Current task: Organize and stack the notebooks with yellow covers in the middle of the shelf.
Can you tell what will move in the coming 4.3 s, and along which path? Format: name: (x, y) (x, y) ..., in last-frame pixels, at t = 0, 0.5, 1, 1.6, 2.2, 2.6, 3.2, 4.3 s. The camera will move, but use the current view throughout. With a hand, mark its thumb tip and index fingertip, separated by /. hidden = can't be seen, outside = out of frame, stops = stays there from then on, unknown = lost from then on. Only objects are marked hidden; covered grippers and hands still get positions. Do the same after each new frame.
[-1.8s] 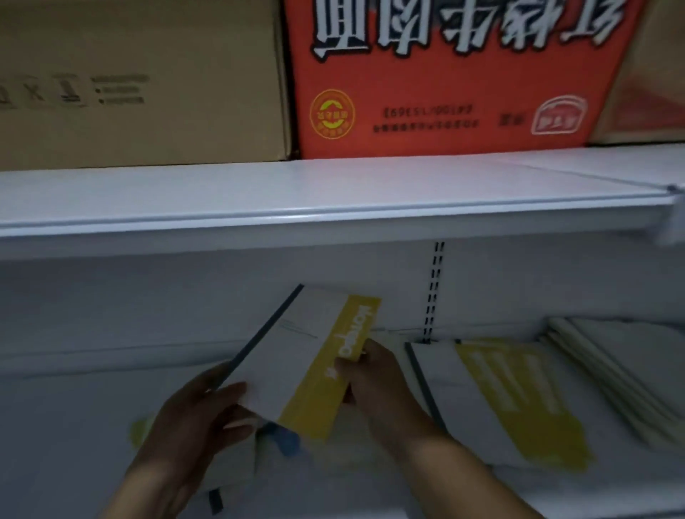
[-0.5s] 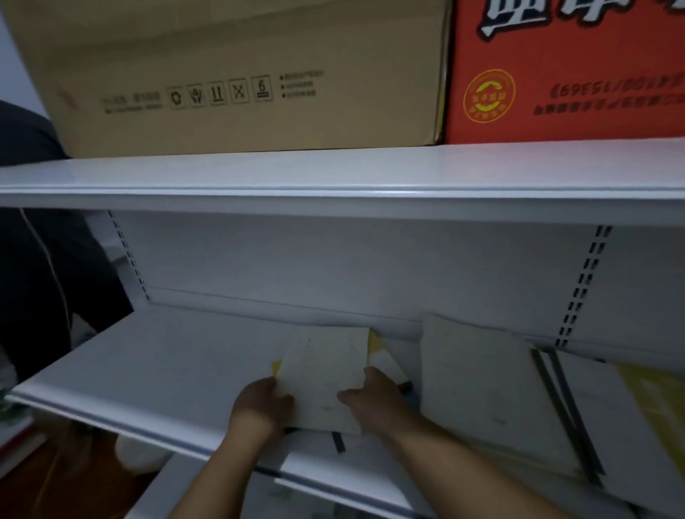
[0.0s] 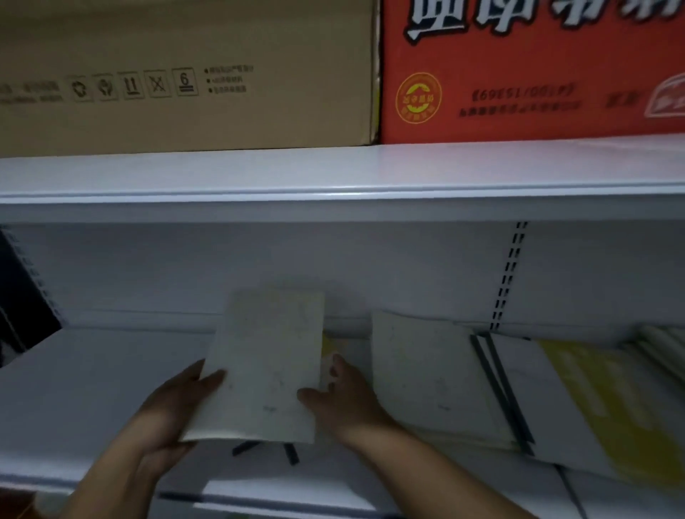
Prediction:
white coverless notebook: (264, 366) (432, 374) (429, 362) stops
yellow and white notebook: (330, 351) (330, 351) (264, 397) (249, 411) (619, 406) (597, 401) stops
white coverless notebook: hidden hidden (304, 359) (304, 359) (304, 359) (319, 372) (431, 348) (473, 433)
left hand: (227, 372)/(240, 364) (392, 363)/(364, 356) (282, 445)/(269, 409) (191, 406)/(207, 398) (490, 372)/(522, 362) (327, 401)/(312, 371) (355, 353)/(372, 344) (420, 389)/(464, 371)
right hand: (300, 385)/(311, 361) (465, 384)/(479, 389) (288, 400)/(289, 382) (301, 384)/(296, 388) (618, 414)/(628, 416) (402, 369)/(395, 374) (454, 299)/(423, 327) (556, 336)/(491, 350)

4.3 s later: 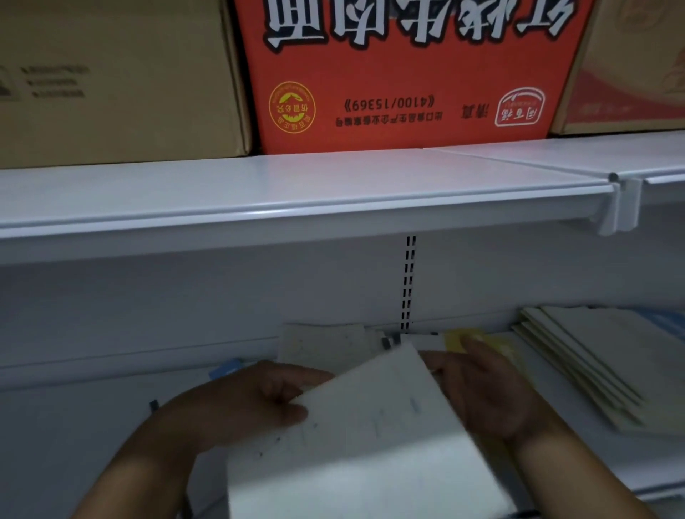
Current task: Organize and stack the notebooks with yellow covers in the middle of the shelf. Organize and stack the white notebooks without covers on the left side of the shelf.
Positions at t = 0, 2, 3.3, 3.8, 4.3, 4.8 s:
white coverless notebook: (359, 449) (333, 386) hidden hidden hidden hidden
blue and white notebook: (209, 380) (479, 397) (636, 378) hidden hidden hidden
stack of yellow notebooks: (460, 348) (462, 385) (593, 367) hidden hidden hidden
stack of white coverless notebooks: (330, 351) (330, 351) (330, 351) (330, 351) (330, 351) (344, 388)
right hand: (429, 335)/(381, 355) (502, 394)/(514, 371) (634, 393)/(615, 349) unknown

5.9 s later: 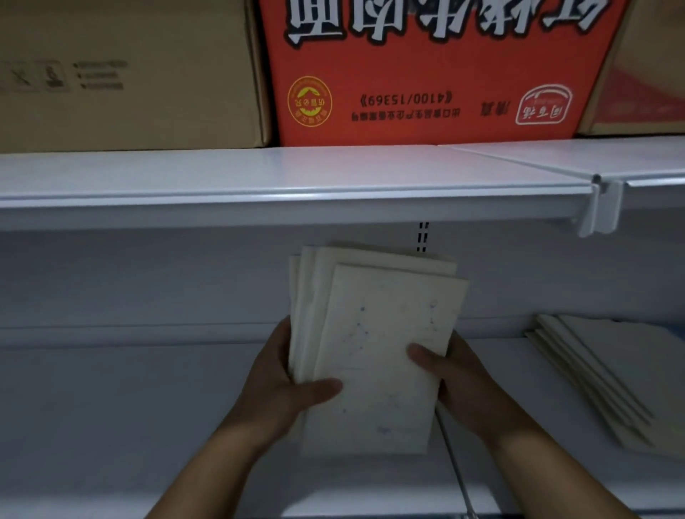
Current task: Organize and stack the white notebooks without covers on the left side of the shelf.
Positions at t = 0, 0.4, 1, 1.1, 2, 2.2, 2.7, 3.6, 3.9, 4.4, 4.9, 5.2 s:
stack of white coverless notebooks: (372, 353) (352, 375) (358, 393) (358, 380) (338, 384) (334, 381) (333, 382) (333, 379) (337, 383) (332, 394) (287, 370) (287, 370)
stack of white coverless notebooks: (621, 377) (621, 377) (621, 377) (621, 377) (621, 377) (621, 377) (621, 377) (621, 377) (621, 377) (621, 377) (666, 381) (637, 388)
left hand: (341, 396)/(322, 319) (329, 443)/(304, 354) (338, 449)/(307, 362) (335, 440)/(311, 363) (308, 395)/(303, 374) (310, 430)/(305, 367) (287, 445)/(277, 436) (295, 440)/(298, 409) (298, 352)/(309, 362) (289, 345)/(301, 358) (445, 337)/(438, 331) (652, 381)/(622, 389)
right hand: (410, 353)/(398, 319) (386, 414)/(383, 350) (380, 435)/(386, 367) (358, 402)/(388, 357) (352, 372)/(361, 363) (344, 377)/(358, 357) (349, 458)/(358, 352) (344, 424)/(346, 364) (366, 358)/(352, 347) (354, 352)/(353, 340) (568, 349)/(566, 328) outside

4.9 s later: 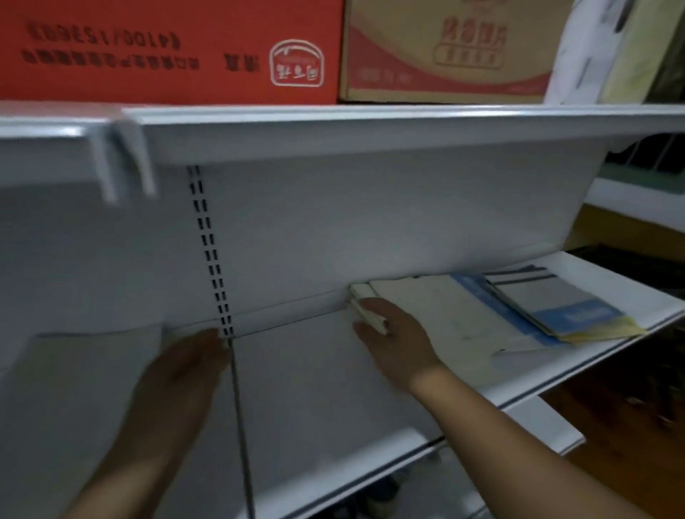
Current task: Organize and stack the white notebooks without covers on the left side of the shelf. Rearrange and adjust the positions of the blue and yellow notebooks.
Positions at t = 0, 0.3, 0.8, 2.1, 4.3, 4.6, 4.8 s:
stack of white coverless notebooks: (433, 326) (443, 331) (442, 322) (275, 350) (226, 394) (197, 389) (197, 389)
stack of blue notebooks: (501, 312) (501, 312) (501, 312) (501, 312) (501, 312) (501, 312) (472, 313)
left hand: (227, 337)/(225, 329) (423, 330)/(411, 340) (441, 309)/(435, 316) (268, 388)/(221, 336) unknown
right hand: (354, 319)/(356, 296) (455, 318)/(470, 303) (454, 319)/(463, 308) (291, 350)/(301, 312) (275, 367)/(255, 357) (411, 309)/(402, 291) (501, 296)/(501, 275)

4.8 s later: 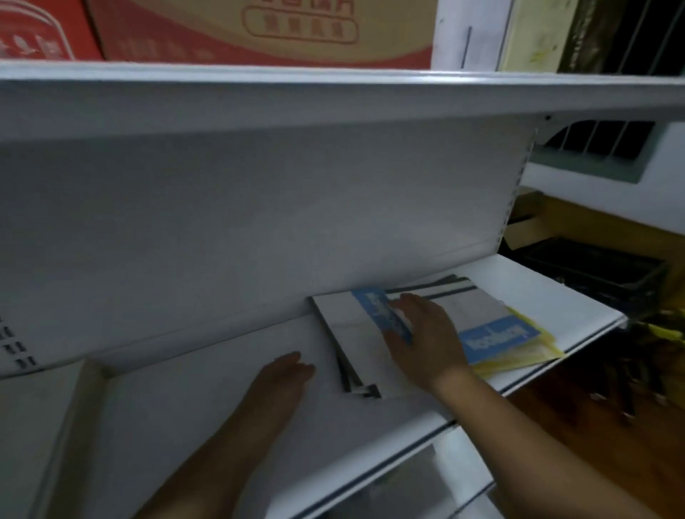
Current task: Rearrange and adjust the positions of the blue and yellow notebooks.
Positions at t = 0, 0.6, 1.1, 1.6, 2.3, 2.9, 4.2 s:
blue and white notebook: (476, 321) (476, 321) (476, 321) (476, 321) (476, 321) (476, 321) (480, 343)
stack of yellow notebooks: (492, 342) (492, 342) (492, 342) (492, 342) (492, 342) (492, 342) (472, 349)
stack of blue notebooks: (369, 340) (367, 340) (297, 317) (211, 371) (209, 395) (170, 414) hidden
left hand: (329, 367)/(311, 349) (376, 326)/(375, 331) (295, 339)/(279, 311) (177, 429)/(157, 391) (184, 491)/(201, 418) (165, 506)/(190, 439) (480, 320)/(472, 308)
right hand: (381, 326)/(389, 298) (420, 339)/(412, 307) (367, 320)/(380, 293) (214, 380)/(221, 347) (215, 382)/(211, 385) (230, 367)/(235, 355) (528, 339)/(540, 326)

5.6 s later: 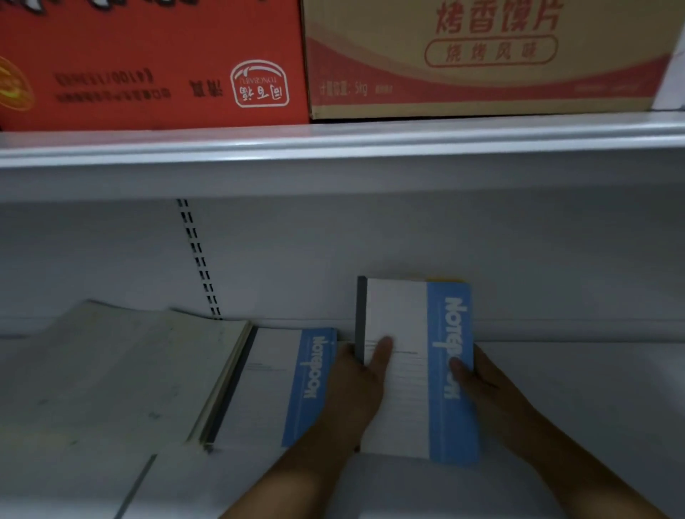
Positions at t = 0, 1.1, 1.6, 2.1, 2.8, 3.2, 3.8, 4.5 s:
blue and white notebook: (417, 369) (386, 385) (372, 380) (376, 382) (366, 383) (350, 377) (275, 383) (273, 380)
stack of yellow notebooks: (417, 369) (379, 392) (353, 384) (353, 385) (361, 385) stops
left hand: (394, 335)/(385, 336) (300, 441)/(305, 372) (368, 423)/(346, 361) (382, 411)/(384, 393) (343, 394)/(332, 351) (311, 371)/(319, 345) (337, 459)/(336, 377) (369, 397)/(355, 351)
right hand: (442, 354)/(435, 345) (409, 380)/(426, 364) (406, 389)/(414, 364) (407, 391)/(423, 354) (422, 397)/(413, 366) (428, 400)/(422, 370) (408, 399)/(412, 369) (381, 417)/(401, 360)

